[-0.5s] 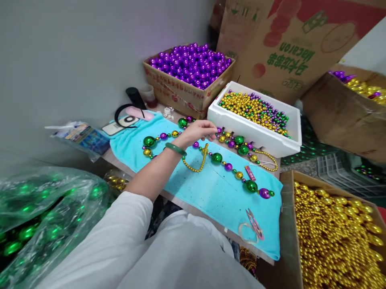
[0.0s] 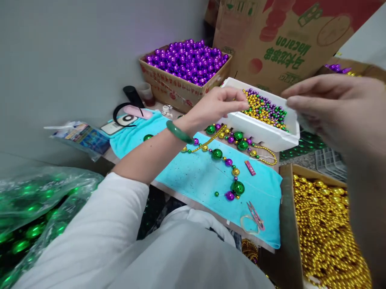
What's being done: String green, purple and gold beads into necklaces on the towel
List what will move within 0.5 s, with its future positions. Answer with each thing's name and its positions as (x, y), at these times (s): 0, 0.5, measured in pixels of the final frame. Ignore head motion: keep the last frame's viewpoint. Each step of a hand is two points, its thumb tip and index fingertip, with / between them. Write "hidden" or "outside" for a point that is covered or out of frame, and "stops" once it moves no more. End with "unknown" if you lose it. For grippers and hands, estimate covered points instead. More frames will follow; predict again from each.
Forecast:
left hand: (246, 108)/(243, 110) (253, 101)/(250, 105)

